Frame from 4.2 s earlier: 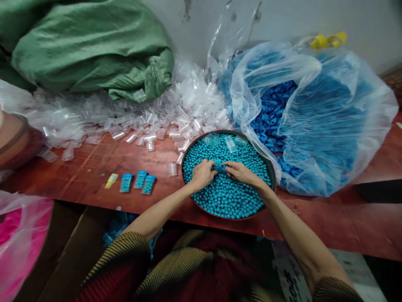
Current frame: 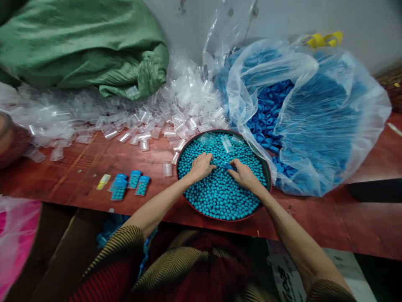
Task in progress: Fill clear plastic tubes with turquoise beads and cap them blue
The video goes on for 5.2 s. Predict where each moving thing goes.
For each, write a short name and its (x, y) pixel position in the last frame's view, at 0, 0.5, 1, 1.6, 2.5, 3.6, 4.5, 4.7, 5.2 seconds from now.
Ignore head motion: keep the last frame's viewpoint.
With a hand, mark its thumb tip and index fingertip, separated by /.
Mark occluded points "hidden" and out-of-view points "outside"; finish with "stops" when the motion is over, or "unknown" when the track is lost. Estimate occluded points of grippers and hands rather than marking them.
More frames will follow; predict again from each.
bead-filled tube with blue cap: (212, 164) (214, 165) (214, 167) (215, 174) (214, 175) (160, 183) (101, 209) stops
clear plastic tube: (168, 169) (168, 169) (168, 169) (168, 169) (168, 169) (168, 169) (167, 170) (174, 171) (193, 172)
left hand: (215, 167)/(213, 161) (216, 164)/(215, 161) (218, 169)/(218, 162) (217, 174)/(219, 167) (215, 174)/(213, 163) (160, 177)/(159, 172) (164, 171)/(159, 163) (173, 165)/(173, 162) (208, 162)/(207, 149)
right hand: (227, 170)/(226, 166) (226, 167)/(222, 162) (221, 167)/(214, 162) (223, 175)/(214, 174) (209, 188)/(215, 165) (215, 190)/(212, 176) (204, 209)/(197, 203) (205, 195)/(201, 191) (225, 149)/(228, 143)

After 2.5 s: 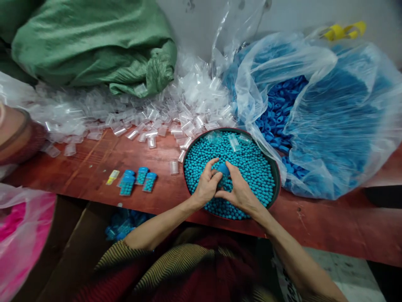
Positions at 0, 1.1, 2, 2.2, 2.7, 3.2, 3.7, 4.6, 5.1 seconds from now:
bead-filled tube with blue cap: (222, 173) (167, 179) (111, 202) stops
clear plastic tube: (174, 167) (174, 167) (174, 167) (181, 168) (200, 170) (221, 172) hidden hidden hidden
left hand: (223, 172)/(220, 161) (168, 174)/(166, 168) (171, 167)/(165, 159) (180, 162)/(179, 159) (215, 160)/(214, 146) (217, 175)/(225, 164) (195, 158)/(197, 152) (211, 179)/(215, 170) (215, 182)/(215, 173)
right hand: (216, 186)/(222, 163) (222, 189)/(219, 174) (210, 207)/(203, 200) (211, 193)/(207, 189) (233, 147)/(236, 141) (225, 175)/(219, 173) (232, 157)/(229, 153) (217, 177)/(212, 175) (227, 153)/(226, 150)

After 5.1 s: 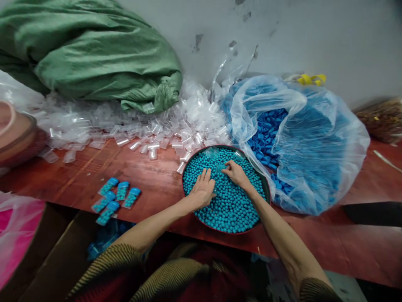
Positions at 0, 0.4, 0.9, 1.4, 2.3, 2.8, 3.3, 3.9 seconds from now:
left hand: (212, 195)/(212, 187) (209, 191)/(216, 177) (212, 190)/(215, 178) (210, 194)/(213, 174) (208, 194)/(213, 183) (208, 198)/(214, 184) (210, 197)/(216, 179) (213, 196)/(216, 175)
right hand: (223, 168)/(223, 165) (222, 177)/(217, 173) (227, 161)/(223, 157) (218, 183)/(212, 182) (222, 166)/(221, 158) (221, 181)/(219, 183) (217, 177)/(211, 175) (215, 166)/(215, 161)

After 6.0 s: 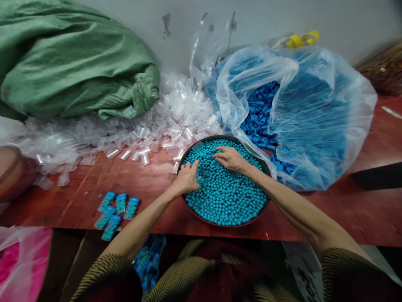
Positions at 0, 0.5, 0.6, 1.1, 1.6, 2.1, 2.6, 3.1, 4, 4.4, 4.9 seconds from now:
handful of turquoise beads: hidden hidden hidden (215, 169) (215, 166) (218, 169) (218, 165) (207, 165) hidden hidden hidden
handful of blue caps: hidden hidden hidden hidden hidden hidden hidden hidden (251, 126) (258, 137) (254, 144)
left hand: (196, 184)/(197, 161) (203, 184)/(207, 160) (205, 183)/(207, 160) (211, 180)/(205, 158) (220, 177)/(211, 156) (222, 180)/(210, 156) (221, 180)/(209, 157) (217, 181)/(211, 159) (205, 182)/(198, 170) (207, 181)/(205, 173) (207, 180)/(207, 173)
right hand: (214, 159)/(210, 158) (223, 148)/(222, 150) (225, 146)/(222, 149) (221, 149)/(209, 154) (221, 154)/(214, 155) (225, 156)/(225, 159) (227, 148)/(221, 152) (203, 162)/(203, 159) (245, 126)/(248, 120) (252, 138)/(254, 133) (248, 145)/(248, 141)

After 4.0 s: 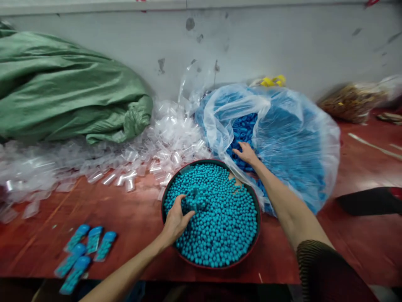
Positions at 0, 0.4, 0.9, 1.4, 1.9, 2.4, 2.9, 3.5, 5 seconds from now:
bead-filled tube with blue cap: hidden hidden hidden hidden hidden (196, 214) (202, 214) (203, 217) (204, 227)
handful of blue caps: (238, 148) (244, 160) (239, 170) (229, 196) (224, 195) stops
left hand: (192, 209)/(186, 195) (195, 208)/(193, 198) (195, 207)/(195, 199) (195, 207)/(195, 200) (196, 209)/(195, 203) (200, 219)/(199, 214) (204, 221)/(204, 218) (206, 223)/(207, 206) (205, 224)/(206, 215)
right hand: (233, 149)/(236, 143) (241, 159)/(242, 155) (235, 169)/(234, 165) (240, 184)/(234, 182) (240, 215)/(238, 208) (232, 222)/(228, 212) (212, 214)/(206, 206) (209, 217)/(211, 221) (195, 240)/(203, 209)

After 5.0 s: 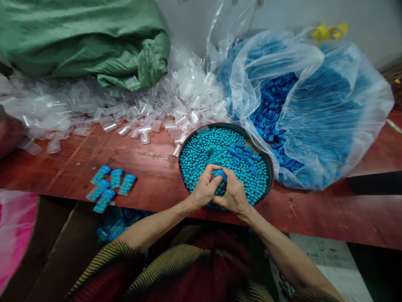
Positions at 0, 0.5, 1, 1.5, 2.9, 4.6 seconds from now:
bead-filled tube with blue cap: (219, 180) (172, 169) (127, 160) stops
bead-filled tube with blue cap: hidden hidden (213, 161) (215, 163) (216, 169) hidden
left hand: (222, 177)/(222, 172) (176, 168)/(176, 160) (213, 167)/(214, 159) (217, 168)/(216, 164) (218, 168)/(220, 162) unknown
right hand: (209, 190)/(219, 166) (231, 172)/(224, 160) (234, 163)/(233, 160) (230, 172)/(227, 165) (221, 169)/(214, 168) (217, 174)/(217, 162)

